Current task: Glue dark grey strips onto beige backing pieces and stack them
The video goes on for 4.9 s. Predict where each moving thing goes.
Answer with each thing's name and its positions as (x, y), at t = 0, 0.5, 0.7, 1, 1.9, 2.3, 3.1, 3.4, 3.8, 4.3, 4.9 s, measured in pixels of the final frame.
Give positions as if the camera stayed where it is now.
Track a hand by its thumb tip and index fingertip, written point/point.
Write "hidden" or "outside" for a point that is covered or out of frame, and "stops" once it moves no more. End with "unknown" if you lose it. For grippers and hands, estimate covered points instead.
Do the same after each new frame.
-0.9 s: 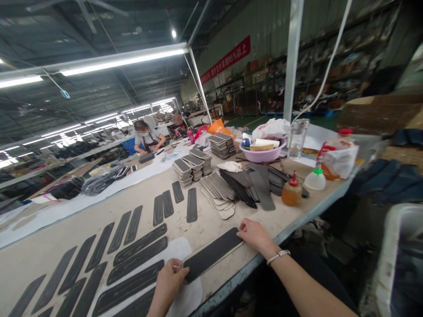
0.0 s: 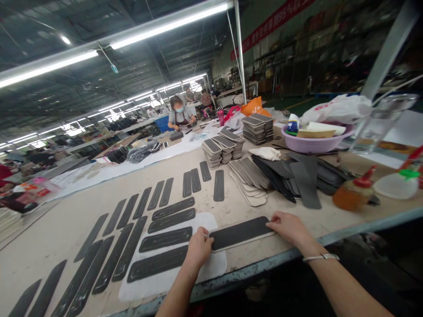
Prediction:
beige backing piece: (240, 236) (240, 236) (240, 236) (240, 236) (240, 236) (240, 236) (240, 236) (240, 234) (243, 235) (237, 227) (246, 233)
left hand: (210, 239)/(208, 235) (210, 237)/(209, 233) (210, 236)/(209, 233) (210, 236)/(208, 232) (209, 237)/(208, 238) (208, 238)/(208, 238) (209, 237)/(209, 233) (208, 237)/(209, 232) (216, 238)/(213, 234) (217, 243)/(212, 237) (223, 244)/(222, 240)
right hand: (269, 223)/(273, 225) (271, 224)/(272, 224) (272, 225)/(272, 224) (271, 225)/(272, 225) (272, 225)/(271, 224) (272, 225)/(270, 225) (272, 226)/(274, 218) (273, 228)/(271, 218) (271, 221)/(271, 215) (271, 211)/(272, 216) (272, 206)/(277, 215)

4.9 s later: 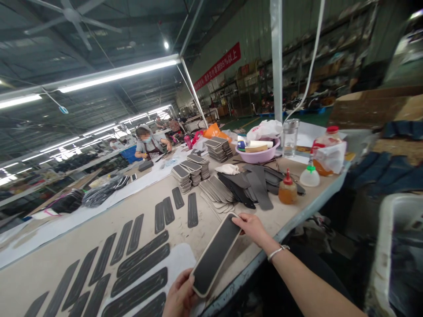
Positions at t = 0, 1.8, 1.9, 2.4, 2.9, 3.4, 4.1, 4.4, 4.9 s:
dark grey strip: (216, 253) (209, 255) (213, 254) (206, 253) (204, 254) (204, 248) (206, 249) (217, 251) (216, 249)
beige backing piece: (217, 254) (210, 256) (214, 256) (207, 254) (205, 255) (204, 249) (206, 250) (218, 253) (217, 250)
left hand: (195, 274)/(197, 270) (180, 265)/(181, 265) (181, 263)/(182, 264) (181, 267)/(184, 265) (181, 273)/(181, 264) (182, 266)/(181, 264) (185, 266)/(183, 264) (205, 273)/(202, 262) (217, 266)/(222, 263)
right hand: (233, 218)/(239, 226) (231, 224)/(230, 223) (229, 222)/(229, 223) (226, 227)/(224, 228) (224, 228)/(224, 227) (223, 227)/(222, 228) (226, 232)/(225, 229) (234, 240)/(229, 226) (223, 258)/(224, 259)

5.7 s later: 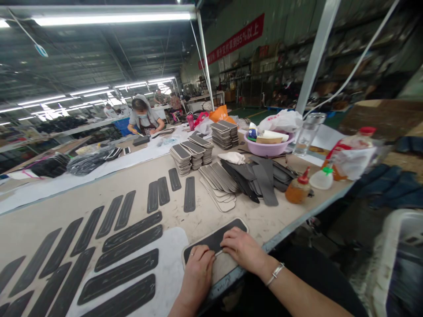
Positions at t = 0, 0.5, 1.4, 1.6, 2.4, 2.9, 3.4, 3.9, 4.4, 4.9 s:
left hand: (211, 256)/(217, 255) (211, 257)/(217, 253) (186, 253)/(190, 249) (185, 253)/(190, 249) (180, 255)/(184, 249) (181, 252)/(185, 250) (190, 271)/(193, 264) (190, 273)/(194, 265) stops
right hand: (224, 248)/(221, 246) (222, 250)/(219, 230) (231, 237)/(230, 218) unknown

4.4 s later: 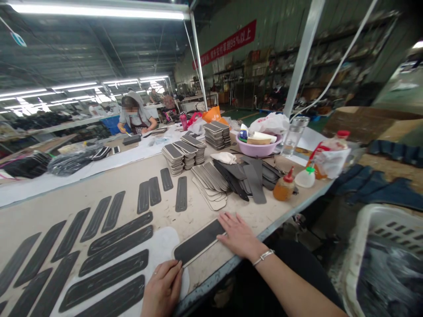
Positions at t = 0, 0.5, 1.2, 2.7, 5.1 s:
dark grey strip: (201, 240) (203, 243) (246, 217) (250, 217) (250, 217)
beige backing piece: (201, 242) (203, 245) (246, 218) (250, 218) (250, 218)
dark grey strip: (113, 211) (113, 211) (113, 211) (113, 211) (181, 266)
left hand: (181, 274)/(184, 266) (179, 275)/(182, 265) (181, 275)/(183, 266) (162, 274)/(160, 261) (146, 286)/(149, 281)
right hand: (216, 240)/(216, 220) (223, 229)/(220, 207) (255, 204)/(254, 192) (222, 228)/(222, 228) (216, 231)/(213, 236)

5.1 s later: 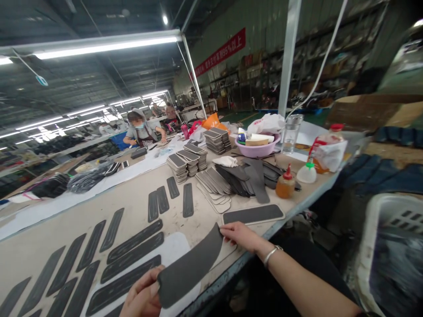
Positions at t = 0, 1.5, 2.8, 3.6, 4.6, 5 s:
dark grey strip: (191, 267) (205, 260) stops
left hand: (159, 280)/(162, 277) (169, 282)/(168, 274) (167, 277)/(168, 269) (173, 294)/(177, 284) (173, 300)/(177, 289) (171, 301)/(176, 290)
right hand: (220, 231)/(218, 236) (231, 239)/(233, 238) stops

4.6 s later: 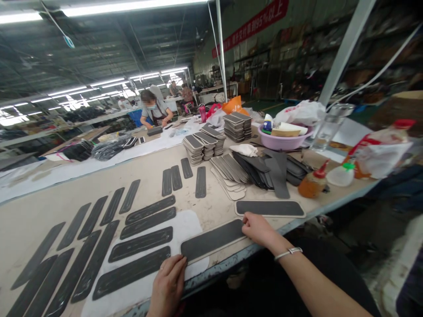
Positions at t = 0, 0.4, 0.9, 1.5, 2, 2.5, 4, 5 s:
left hand: (182, 267)/(187, 259) (181, 268)/(187, 260) (182, 268)/(188, 261) (184, 268)/(188, 260) (182, 270)/(188, 261) (179, 268)/(183, 255) (182, 266)/(188, 259) (205, 235)/(208, 234)
right hand: (247, 228)/(243, 224) (246, 228)/(243, 225) (246, 228)/(244, 225) (248, 227)/(243, 224) (247, 227)/(244, 225) (245, 227)/(244, 225) (208, 264)/(206, 236) (223, 230)/(223, 230)

